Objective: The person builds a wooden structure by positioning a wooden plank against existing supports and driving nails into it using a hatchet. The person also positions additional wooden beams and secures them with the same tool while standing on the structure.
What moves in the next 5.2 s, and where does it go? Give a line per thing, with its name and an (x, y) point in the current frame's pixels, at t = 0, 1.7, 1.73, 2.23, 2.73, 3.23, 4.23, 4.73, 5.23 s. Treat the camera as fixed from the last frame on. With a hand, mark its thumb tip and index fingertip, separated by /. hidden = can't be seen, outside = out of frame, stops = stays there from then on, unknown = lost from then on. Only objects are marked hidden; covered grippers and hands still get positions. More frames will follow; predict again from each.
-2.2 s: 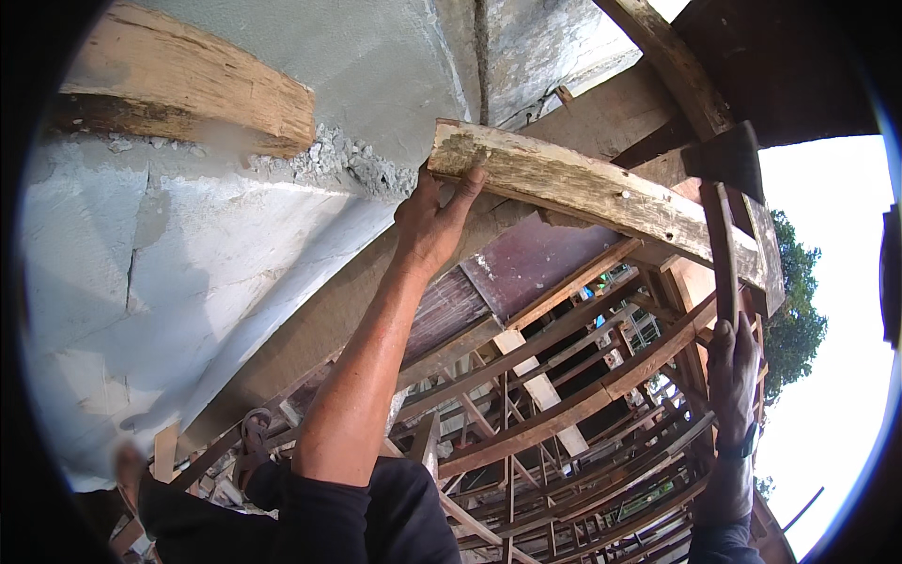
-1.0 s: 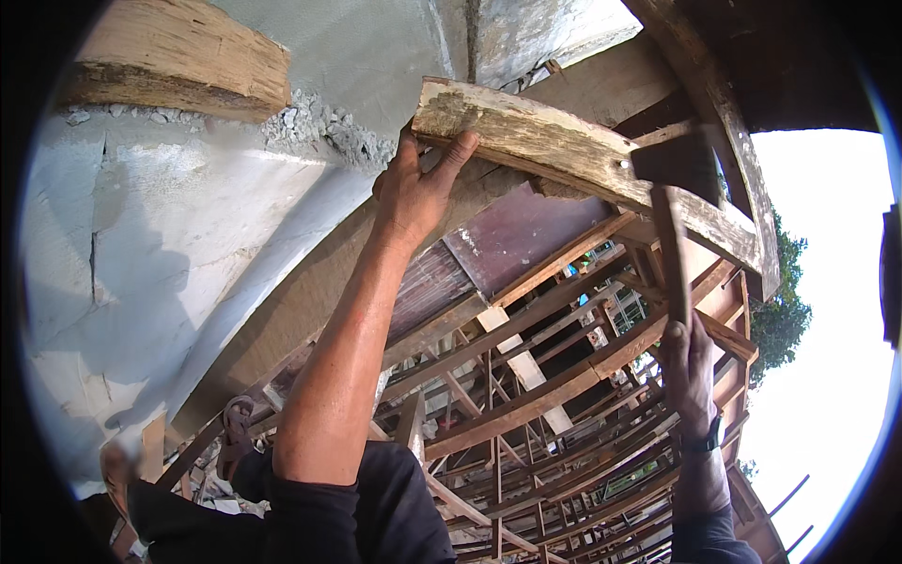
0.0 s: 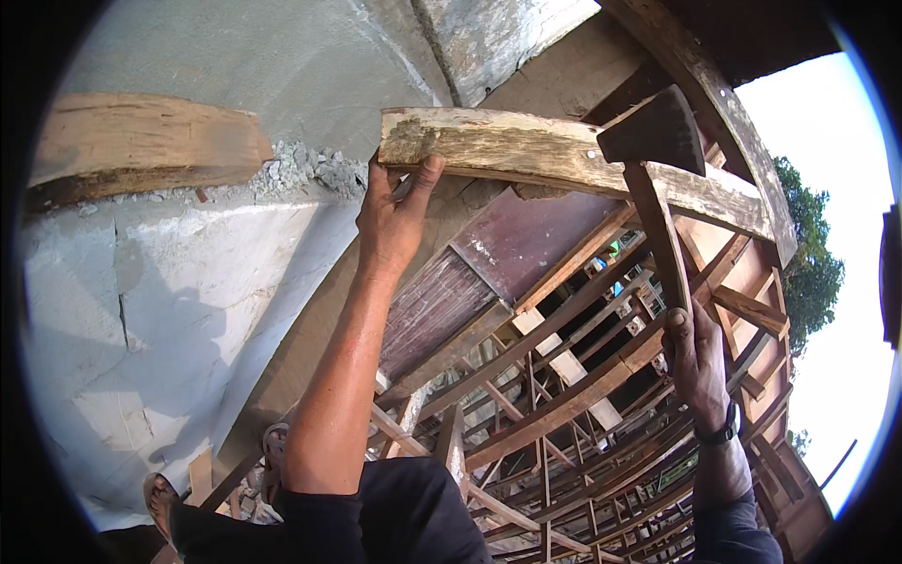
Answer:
hatchet with wooden handle: (650, 197) (502, 465) (524, 466) (649, 450) hidden hidden hidden hidden hidden
left hand: (433, 156)/(396, 136) (771, 255)/(786, 199) (765, 252)/(780, 196) (748, 198)/(775, 177) (758, 214)/(776, 178) (762, 220)/(768, 184) (755, 227)/(776, 193) unknown
right hand: (671, 305)/(663, 309) (512, 512)/(500, 515) (526, 512)/(515, 513) (635, 497)/(615, 497) (801, 310)/(801, 314) (778, 305)/(780, 304) unknown

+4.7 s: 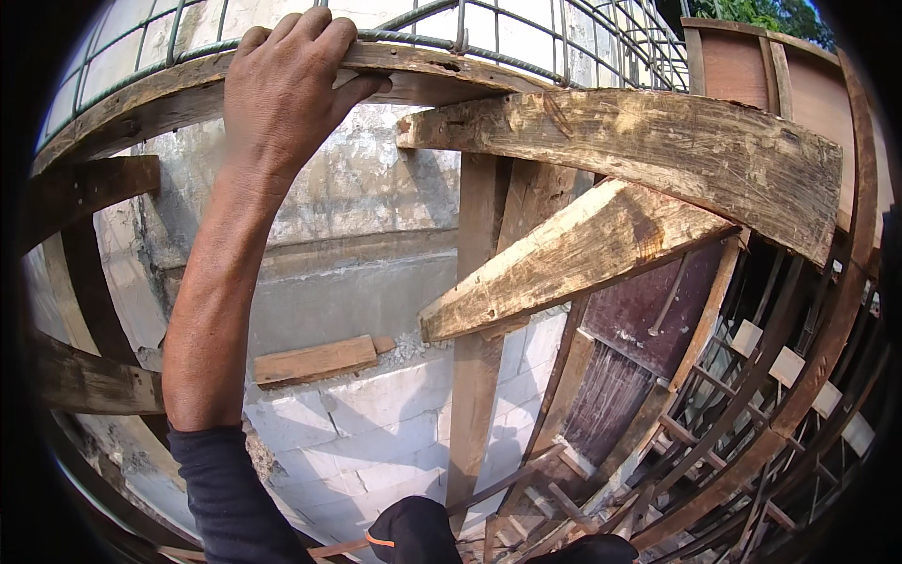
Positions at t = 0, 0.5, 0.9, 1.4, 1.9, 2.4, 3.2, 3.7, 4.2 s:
hatchet with wooden handle: hidden hidden hidden hidden hidden (808, 495) hidden (766, 523) (656, 464)
left hand: (380, 85)/(345, 43) (332, 157)/(345, 84) (362, 140)/(319, 106) (626, 2)/(586, 40) (582, 187)/(603, 156) (525, 179)/(577, 172) (483, 180)/(519, 146) (472, 170)/(509, 155) (431, 135)/(453, 133)

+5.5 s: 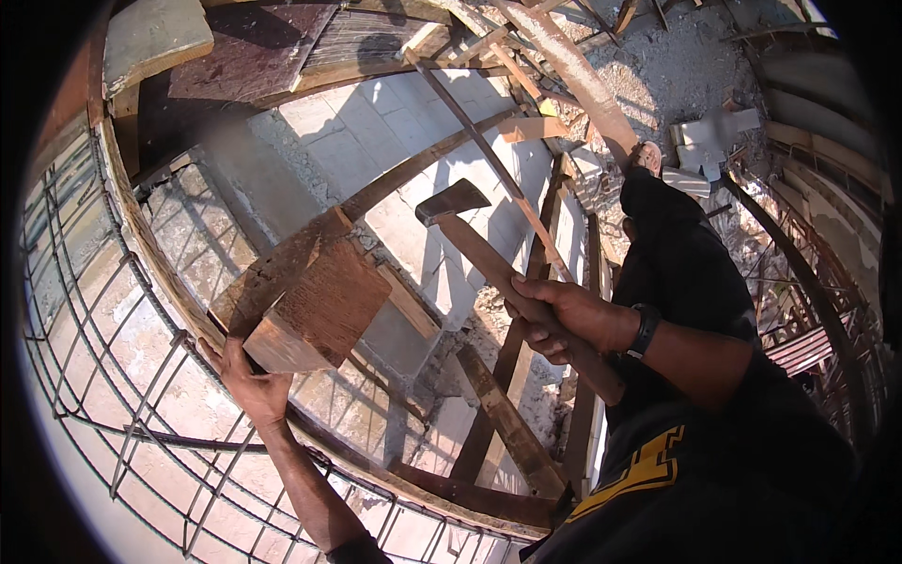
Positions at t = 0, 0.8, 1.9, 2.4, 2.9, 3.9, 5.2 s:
hatchet with wooden handle: (482, 254) (431, 297) (543, 236) (547, 247) (536, 248) (399, 293) (501, 258)
left hand: (296, 342)/(243, 316) (265, 345)/(227, 333) (221, 446)/(162, 373) (195, 450)/(162, 386) (173, 444)/(156, 379) (196, 414)/(151, 373) (183, 411)/(149, 366)
right hand: (520, 274)/(522, 317) (466, 321)/(455, 351) (539, 250)/(527, 271) (533, 257)/(523, 283) (513, 269)/(509, 299) (470, 314)/(467, 353) (488, 287)/(485, 324)

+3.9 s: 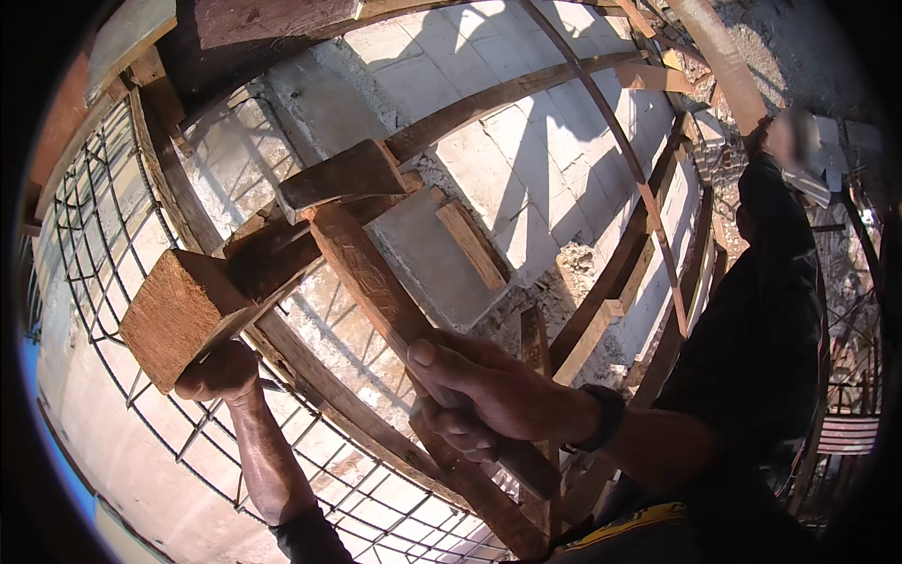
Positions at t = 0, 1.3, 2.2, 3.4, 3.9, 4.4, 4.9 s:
hatchet with wooden handle: (366, 275) (548, 236) (599, 203) (561, 234) (601, 218) (639, 231) (640, 224)
right hand: (456, 321)/(451, 366) (520, 274)/(508, 321) (566, 231)/(547, 276) (582, 258)/(565, 299) (609, 234)/(588, 276) (624, 241)/(606, 268) (597, 231)/(571, 264)

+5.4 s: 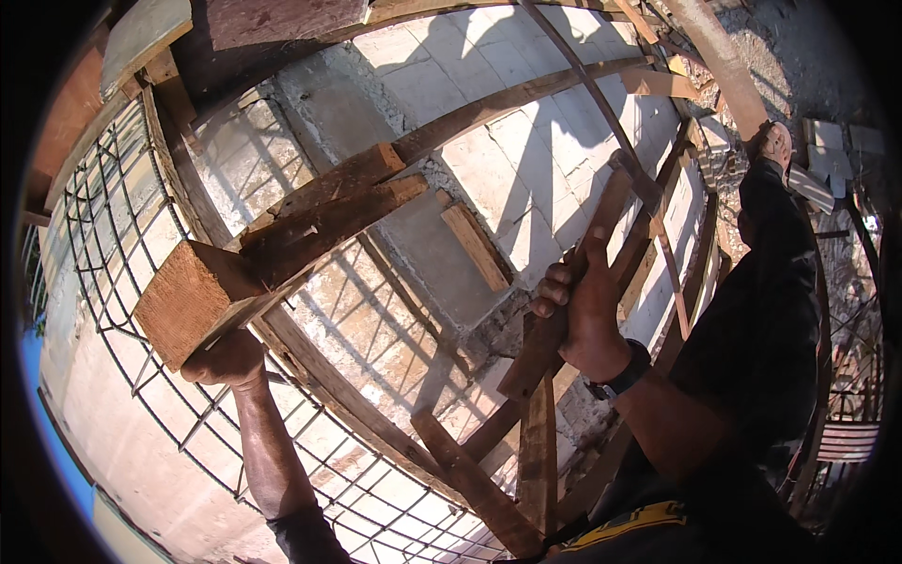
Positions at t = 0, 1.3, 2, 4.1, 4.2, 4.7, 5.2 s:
hatchet with wooden handle: (607, 216) (651, 224) (372, 281) (530, 195) (527, 197) (446, 251) (473, 248)
left hand: (186, 356)/(157, 318) (170, 360)/(158, 308) (207, 329)/(172, 305) (112, 251)/(174, 182) (113, 256)/(171, 183) (123, 282)/(146, 186) (126, 299)/(135, 244)
right hand: (604, 229)/(573, 252) (640, 232)/(621, 259) (517, 281)/(512, 328) (560, 251)/(543, 281) (573, 246)/(551, 278) (501, 296)/(487, 346) (519, 283)/(504, 338)

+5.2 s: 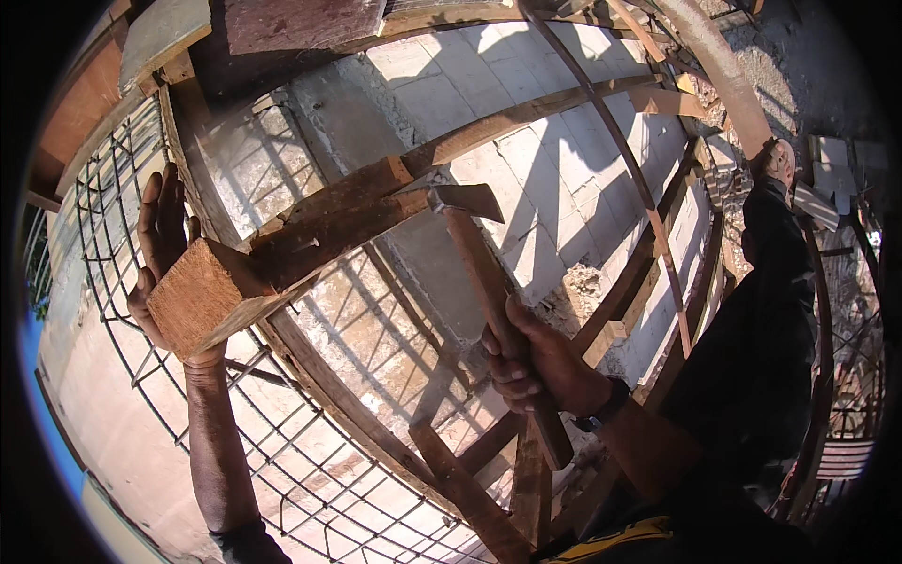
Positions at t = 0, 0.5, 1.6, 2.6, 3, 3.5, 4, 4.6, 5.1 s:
hatchet with wooden handle: (475, 258) (544, 268) (580, 263) (671, 320) hidden (79, 224) (164, 314) hidden (178, 332)
left hand: (131, 289)/(144, 236) (124, 302)/(143, 232) (138, 284)/(153, 217) (172, 288)/(178, 254) (333, 288)/(359, 254) (368, 217)/(344, 152) (367, 215)/(318, 172) (376, 219)/(332, 156) (373, 220)/(319, 172)
right hand: (520, 294)/(503, 349) (564, 292)/(541, 337) (586, 281)/(555, 312) (684, 422)/(693, 413) outside (126, 432)/(121, 379) (116, 467)/(96, 410) unknown

